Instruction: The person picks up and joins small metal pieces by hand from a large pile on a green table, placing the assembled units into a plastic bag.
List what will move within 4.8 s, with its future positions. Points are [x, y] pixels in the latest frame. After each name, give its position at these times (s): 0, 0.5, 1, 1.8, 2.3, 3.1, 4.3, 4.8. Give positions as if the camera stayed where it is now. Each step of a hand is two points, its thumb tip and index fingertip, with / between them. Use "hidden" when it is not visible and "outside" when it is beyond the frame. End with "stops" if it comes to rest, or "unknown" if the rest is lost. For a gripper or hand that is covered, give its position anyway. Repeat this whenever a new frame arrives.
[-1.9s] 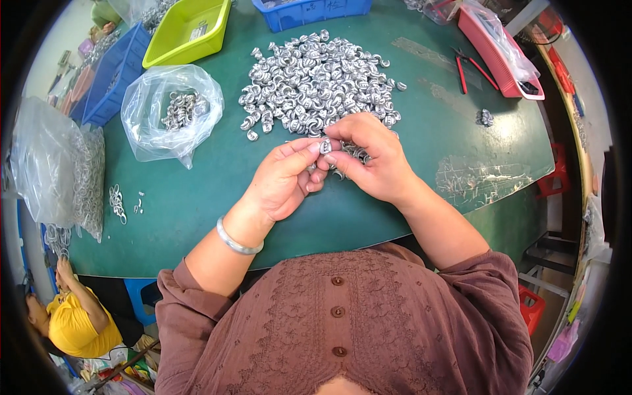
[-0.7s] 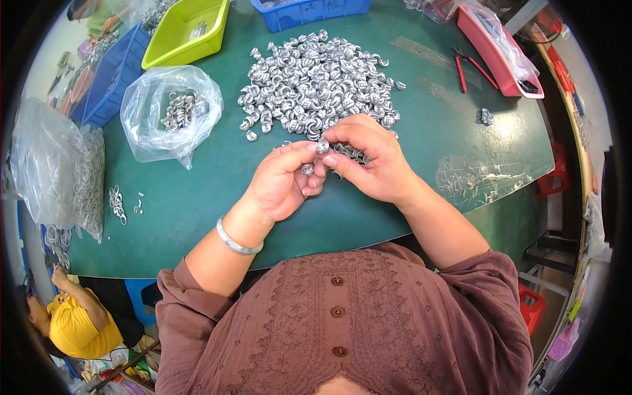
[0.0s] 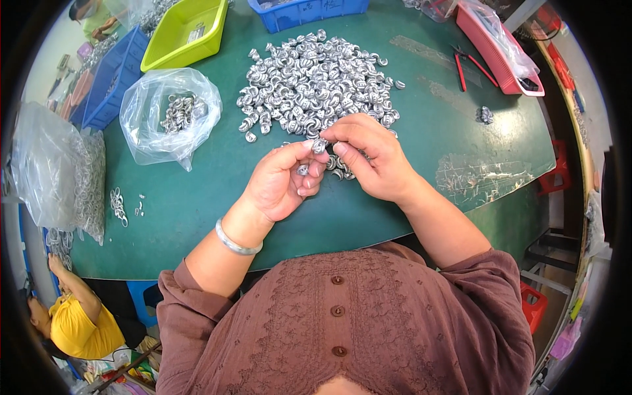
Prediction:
curved silver metal piece: [303, 170] [304, 171] [306, 170] [304, 164] [293, 155] hidden hidden hidden
curved silver metal piece: [319, 146] [324, 154] [323, 155] [313, 151] [302, 147] hidden hidden hidden
curved silver metal piece: hidden hidden hidden hidden hidden [339, 146] [327, 146] [323, 144]
left hand: [306, 142]/[319, 157] [311, 144]/[321, 162] [314, 146]/[323, 159] [306, 142]/[317, 152] [290, 137]/[306, 129] [322, 150]/[326, 143] [316, 142]/[321, 145] [310, 137]/[318, 152]
right hand: [336, 151]/[332, 137] [338, 152]/[337, 145] [338, 154]/[335, 147] [342, 151]/[336, 143] [353, 139]/[347, 131] [349, 152]/[350, 139] [334, 154]/[331, 141] [333, 154]/[333, 145]

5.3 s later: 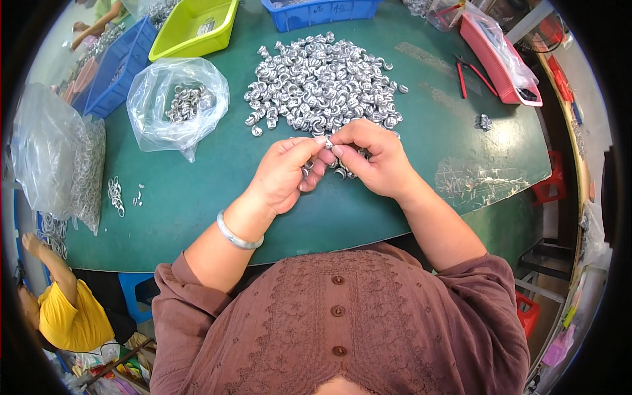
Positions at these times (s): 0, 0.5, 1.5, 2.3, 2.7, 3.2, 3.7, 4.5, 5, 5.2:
curved silver metal piece: [328, 144] [328, 141] [317, 130] [327, 141] [327, 141] [313, 160] [315, 166] [314, 165] hidden hidden
curved silver metal piece: hidden hidden hidden hidden [345, 138] [339, 143] [333, 143] stops
left hand: [319, 137]/[326, 157] [318, 134]/[330, 148] [303, 126]/[324, 142] [321, 143]/[333, 138] [322, 144]/[331, 137] [317, 133]/[329, 151] [324, 139]/[334, 152] [321, 138]/[331, 156] [321, 139]/[329, 152] [321, 139]/[329, 149]
right hand: [340, 151]/[337, 144] [342, 147]/[338, 140] [344, 147]/[340, 132] [347, 145]/[343, 132] [349, 145]/[344, 132] [345, 149]/[340, 115] [342, 150]/[340, 136] [339, 153]/[338, 146] [341, 151]/[339, 140] [341, 153]/[337, 137]

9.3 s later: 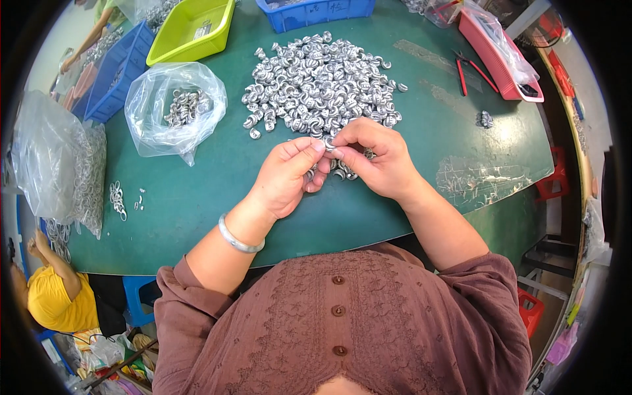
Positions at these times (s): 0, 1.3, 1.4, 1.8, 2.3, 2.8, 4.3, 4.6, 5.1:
curved silver metal piece: [329, 145] [295, 124] [294, 128] hidden hidden hidden hidden hidden hidden
curved silver metal piece: hidden hidden hidden hidden hidden hidden [294, 113] [301, 118] [304, 123]
left hand: [318, 141]/[329, 156] [280, 124]/[307, 119] [278, 123]/[306, 116] [297, 132]/[307, 125] [308, 136]/[317, 131] [318, 151]/[322, 142] [300, 124]/[289, 114] [302, 129]/[294, 121] [306, 131]/[297, 121]
right hand: [341, 152]/[339, 144] [345, 151]/[341, 142] [343, 159]/[337, 146] [350, 151]/[343, 147] [349, 154]/[348, 150] [348, 155]/[348, 152] [305, 110]/[296, 111] [312, 113]/[301, 119] [316, 116]/[299, 117]

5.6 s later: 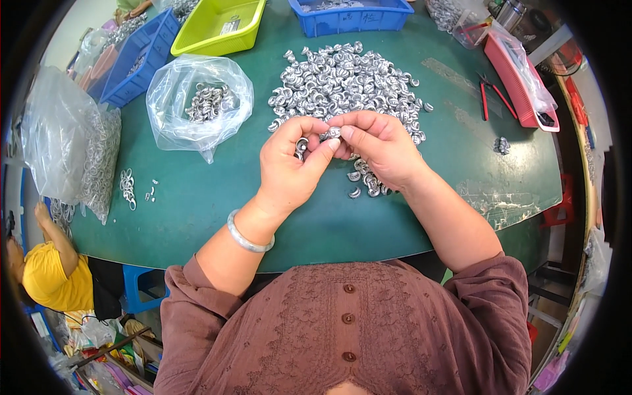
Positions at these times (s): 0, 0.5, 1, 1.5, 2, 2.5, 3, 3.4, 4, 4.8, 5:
left hand: [332, 144]/[326, 131] [325, 131]/[328, 131] [320, 129]/[328, 128] [325, 132]/[329, 127] [329, 136]/[330, 126] [326, 137]/[329, 134] [345, 131]/[345, 128] [311, 108]/[322, 104] [331, 125]/[339, 120] [228, 85]/[229, 81] [208, 90]/[212, 87]
right hand: [344, 127]/[329, 126] [343, 130]/[333, 122] [341, 132]/[333, 121] [345, 130]/[333, 120] [343, 134]/[334, 123] [344, 142]/[339, 127] [351, 138]/[350, 126] [365, 132]/[362, 119] [359, 136]/[357, 128] [346, 144]/[344, 139] [351, 141]/[349, 136]

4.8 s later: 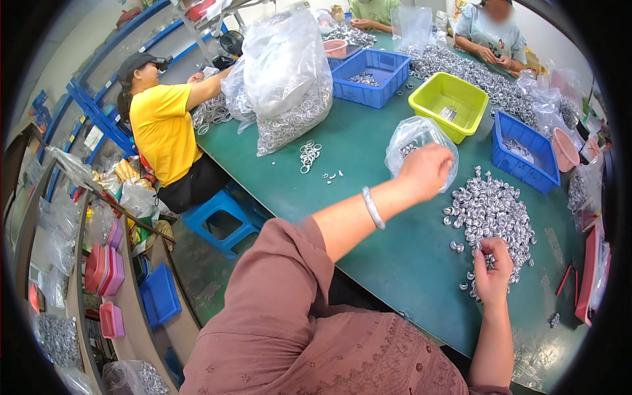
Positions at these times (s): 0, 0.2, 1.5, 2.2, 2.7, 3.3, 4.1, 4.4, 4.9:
left hand: [448, 164]/[449, 161] [427, 151]/[429, 151] [475, 234]/[473, 242] [475, 239]/[477, 241] [474, 238]/[476, 238] [473, 230]/[469, 238] [474, 234]/[475, 240] [474, 233]/[472, 241] [474, 231]/[469, 243]
right hand: [482, 252]/[484, 248] [485, 253]/[488, 248] [482, 250]/[493, 235] [479, 251]/[491, 235] [481, 250]/[492, 233] [478, 250]/[487, 233] [483, 246]/[485, 232] [478, 249]/[479, 236] [478, 248]/[478, 239]

